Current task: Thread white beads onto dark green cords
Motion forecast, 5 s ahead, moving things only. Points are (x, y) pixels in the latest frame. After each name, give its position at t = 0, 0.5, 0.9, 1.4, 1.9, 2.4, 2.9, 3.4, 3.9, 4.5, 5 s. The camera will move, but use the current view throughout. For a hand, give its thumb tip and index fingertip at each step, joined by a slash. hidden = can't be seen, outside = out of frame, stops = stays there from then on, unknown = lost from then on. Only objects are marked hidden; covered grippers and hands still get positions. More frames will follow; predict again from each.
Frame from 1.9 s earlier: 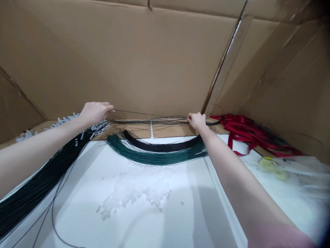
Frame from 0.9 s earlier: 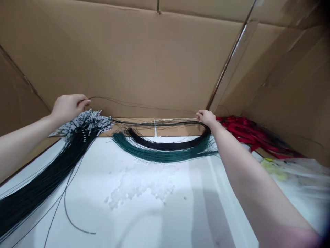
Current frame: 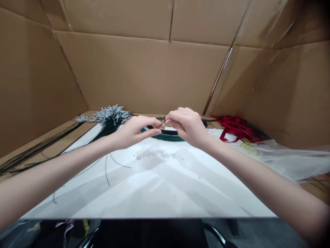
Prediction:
thin dark green cord: (163, 123) (150, 147) (154, 153) (154, 155) (161, 161) (161, 159) (158, 158) (158, 156) (158, 160) (156, 148) (156, 147)
left hand: (160, 132)/(163, 130) (152, 150)/(154, 160) (152, 146)/(155, 144) (156, 142)/(154, 146) (164, 145)/(160, 149) (154, 146)/(152, 148) (151, 153)/(153, 153) (152, 151)/(153, 154) (159, 156)/(160, 157) (159, 161)/(160, 162) (160, 163)/(159, 159)
right hand: (171, 119)/(169, 128) (162, 142)/(160, 133) (156, 144)/(159, 152) (154, 157)/(155, 164) (158, 152)/(156, 162) (170, 147)/(172, 158) (167, 154)/(169, 165) (170, 152)/(171, 164) (167, 156)/(164, 165) (164, 162)/(167, 169) (164, 162)/(167, 170)

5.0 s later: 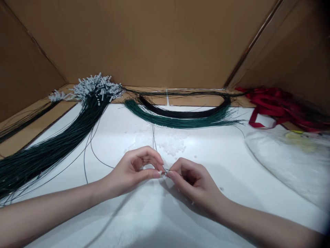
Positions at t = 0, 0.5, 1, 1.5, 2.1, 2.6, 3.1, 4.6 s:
right hand: (168, 173)/(174, 183) (169, 175)/(176, 185) (169, 178)/(175, 186) (169, 175)/(175, 184) (169, 175)/(176, 185) (169, 175)/(175, 185) (168, 176)/(174, 186) (170, 181)/(177, 190)

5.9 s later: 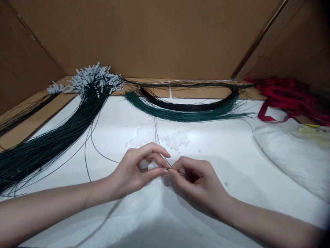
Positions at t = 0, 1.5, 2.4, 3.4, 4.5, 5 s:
thin dark green cord: (157, 138) (158, 139) (157, 140) (157, 140) (158, 140) (160, 150)
left hand: (168, 172)/(168, 158) (169, 174)/(168, 159) (168, 174)/(169, 161) (168, 177)/(170, 161) (164, 172)/(169, 162) (151, 146)/(154, 144)
right hand: (171, 173)/(175, 182) (171, 176)/(179, 189) (172, 176)/(179, 185) (171, 175)/(175, 185) (178, 179)/(172, 181) (172, 174)/(173, 182)

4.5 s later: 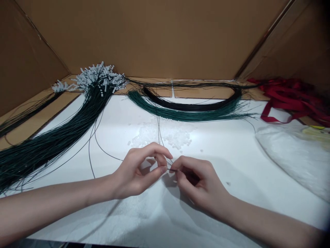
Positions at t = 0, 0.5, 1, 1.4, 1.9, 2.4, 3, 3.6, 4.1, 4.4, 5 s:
thin dark green cord: (160, 138) (163, 148) (162, 148) (162, 148) (161, 142) (160, 137) (160, 138) (160, 139) stops
small white bead: hidden hidden hidden (157, 146) (164, 162) (164, 162) (164, 164) (165, 164) stops
left hand: (166, 169)/(171, 160) (153, 144)/(156, 143) (156, 143)/(156, 142) (155, 144)/(157, 149) (164, 160)/(165, 163) (165, 163)/(168, 154) (165, 166)/(167, 159) (166, 167)/(166, 161) (165, 166)/(166, 169) (167, 168)/(167, 165) (168, 168)/(167, 163)
right hand: (180, 177)/(174, 179) (174, 171)/(175, 180) (172, 172)/(174, 181) (173, 172)/(174, 180) (174, 168)/(176, 177) (173, 168)/(177, 178) (174, 169)/(177, 178) (173, 171)/(177, 181) (174, 173)/(177, 181) (174, 174)/(177, 181) (175, 175)/(175, 181)

